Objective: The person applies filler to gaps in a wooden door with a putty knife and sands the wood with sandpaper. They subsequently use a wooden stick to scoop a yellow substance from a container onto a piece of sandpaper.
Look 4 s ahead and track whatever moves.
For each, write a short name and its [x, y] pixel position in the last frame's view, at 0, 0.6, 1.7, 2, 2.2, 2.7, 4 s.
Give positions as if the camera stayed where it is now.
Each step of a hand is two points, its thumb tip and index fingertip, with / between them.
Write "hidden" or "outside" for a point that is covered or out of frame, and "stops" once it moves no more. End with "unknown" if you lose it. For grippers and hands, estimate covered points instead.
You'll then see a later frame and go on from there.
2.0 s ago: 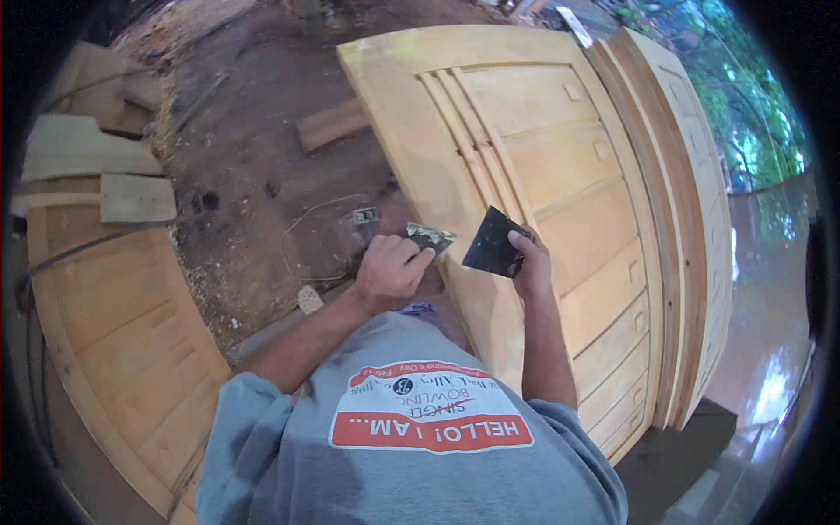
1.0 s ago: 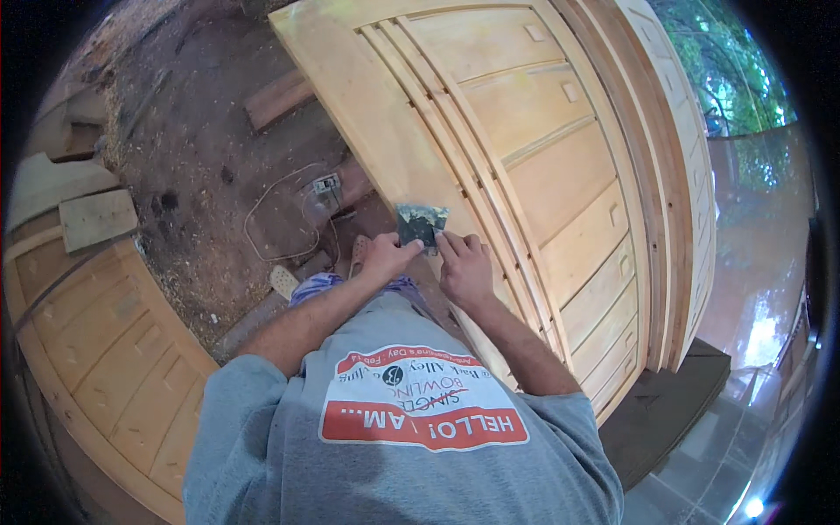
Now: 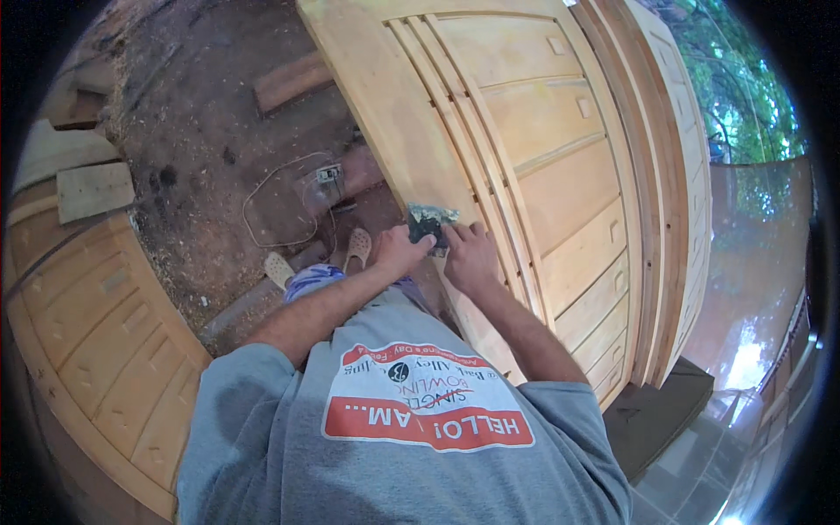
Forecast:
dark metal putty scraper blade: [448, 236] [442, 238] [438, 231] [433, 231] hidden hidden [469, 230]
right hand: [449, 252]/[447, 234] [446, 251]/[440, 230] [434, 247]/[428, 227] [431, 250]/[428, 229] [431, 246]/[426, 225] [431, 237]/[421, 214] [474, 252]/[465, 228]

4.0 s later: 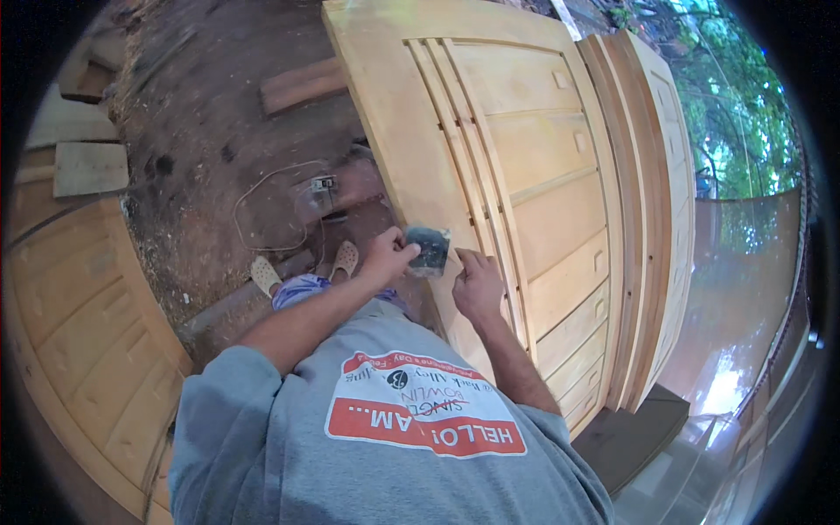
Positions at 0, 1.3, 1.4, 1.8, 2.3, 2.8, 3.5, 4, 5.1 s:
metal putty scraper blade: [427, 249] [426, 257] [423, 253] [426, 254] [426, 254] [428, 253] [424, 254] [421, 252] [272, 194]
dark metal putty scraper blade: [465, 252] [442, 243] hidden hidden hidden hidden hidden hidden [355, 204]
left hand: [416, 248]/[407, 247] [422, 256]/[415, 263] [421, 256]/[413, 262] [421, 257]/[414, 262] [423, 255]/[414, 263] [423, 255]/[413, 262] [422, 255]/[414, 261] [421, 252]/[411, 259] [288, 210]/[290, 214]
right hand: [467, 274]/[461, 250] [443, 256]/[442, 236] [439, 268]/[437, 248] [451, 259]/[446, 236] [450, 258]/[445, 237] [449, 255]/[446, 234] [443, 253]/[442, 235] [433, 260]/[434, 240] [376, 212]/[384, 198]

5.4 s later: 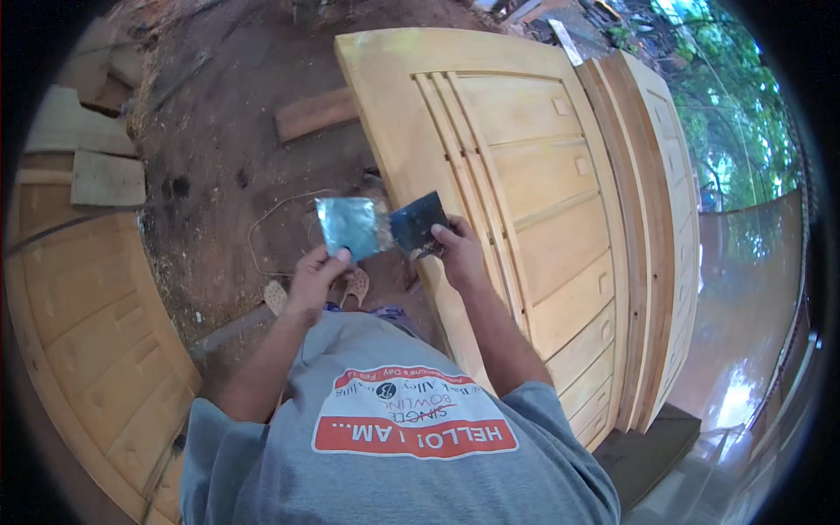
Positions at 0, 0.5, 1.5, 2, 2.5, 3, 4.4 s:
metal putty scraper blade: [349, 227] [431, 237] [420, 233] [419, 233] [430, 239] [411, 229] [435, 258]
dark metal putty scraper blade: [419, 224] [454, 278] [434, 243] [432, 241] [462, 237] [480, 197] [449, 277]
left hand: [339, 250]/[345, 249] [437, 295]/[432, 302] [421, 254]/[406, 262] [422, 254]/[407, 261] [423, 255]/[409, 258] [407, 247]/[394, 250] [430, 271]/[413, 269]
right hand: [434, 227]/[435, 218] [465, 281]/[453, 265] [444, 255]/[436, 237] [442, 250]/[436, 233] [466, 247]/[466, 231] [481, 201]/[479, 185] [457, 295]/[449, 274]

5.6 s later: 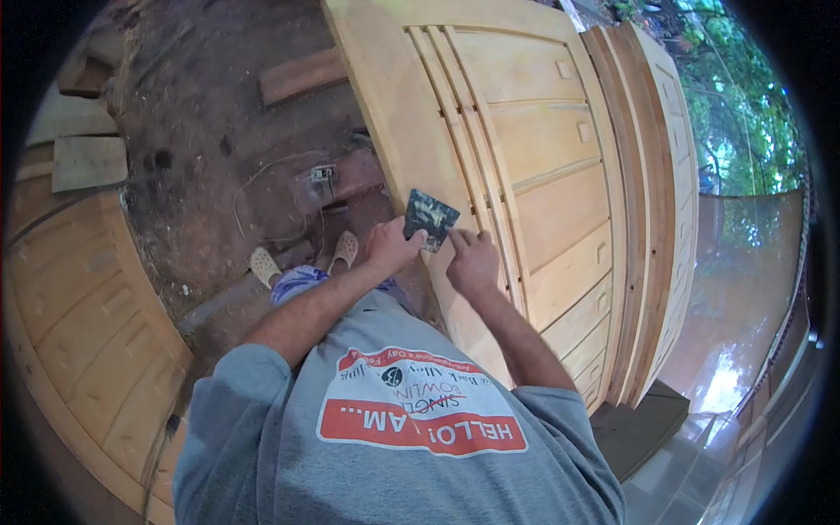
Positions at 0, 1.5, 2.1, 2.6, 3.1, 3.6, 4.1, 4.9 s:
dark metal putty scraper blade: [454, 236] [444, 222] [446, 225] [439, 215] hidden hidden hidden hidden
right hand: [461, 252]/[453, 228] [457, 240]/[444, 216] [453, 241]/[441, 218] [443, 231]/[440, 208] [432, 246]/[433, 221] [432, 244]/[429, 221] [427, 231]/[424, 205] [431, 224]/[427, 198]

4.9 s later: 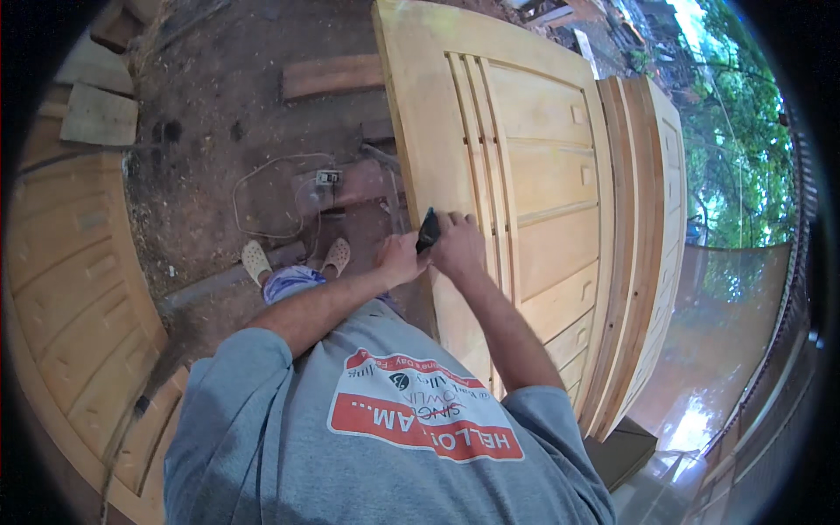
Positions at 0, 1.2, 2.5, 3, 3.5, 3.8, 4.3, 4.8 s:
metal putty scraper blade: [428, 230] [254, 186] [205, 48] outside outside outside outside hidden
dark metal putty scraper blade: hidden [349, 163] [205, 47] outside outside outside outside outside
left hand: [427, 257]/[418, 244] [235, 203]/[239, 203] [192, 60]/[195, 75] outside outside unknown
right hand: [439, 242]/[437, 217] [367, 156]/[355, 140] [204, 53]/[203, 47] outside outside outside outside unknown

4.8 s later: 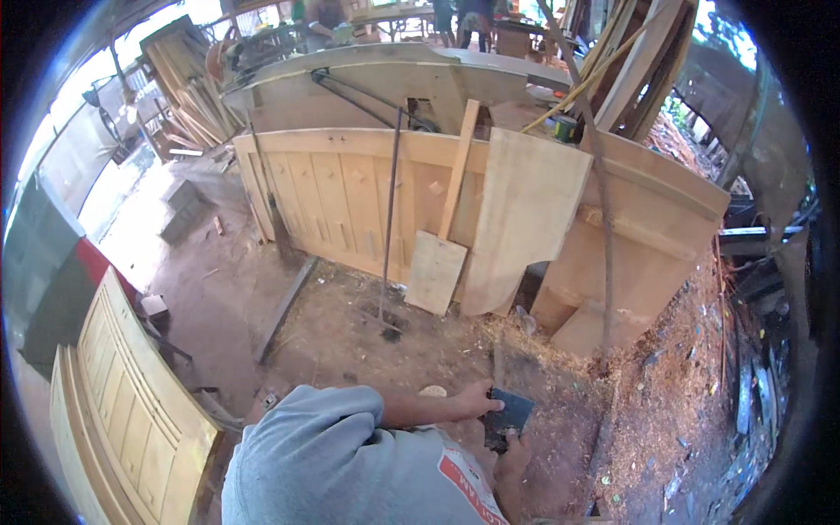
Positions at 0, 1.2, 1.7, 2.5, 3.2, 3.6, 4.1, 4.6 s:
metal putty scraper blade: [507, 412] [541, 423] [555, 375] [564, 333] [597, 357] [591, 395] [564, 458] [591, 474]
left hand: [504, 405]/[500, 397] [528, 427]/[526, 423] [549, 371]/[545, 368] [560, 328]/[551, 327] [595, 352]/[595, 347] [590, 389]/[597, 383] [565, 451]/[567, 443] [601, 460]/[599, 455]
right hand: [508, 432]/[510, 425] [523, 478]/[521, 476] [545, 443]/[547, 441] [543, 398]/[539, 401] [559, 427]/[554, 429] [540, 451]/[534, 453] [492, 498]/[487, 499] outside/[464, 523]

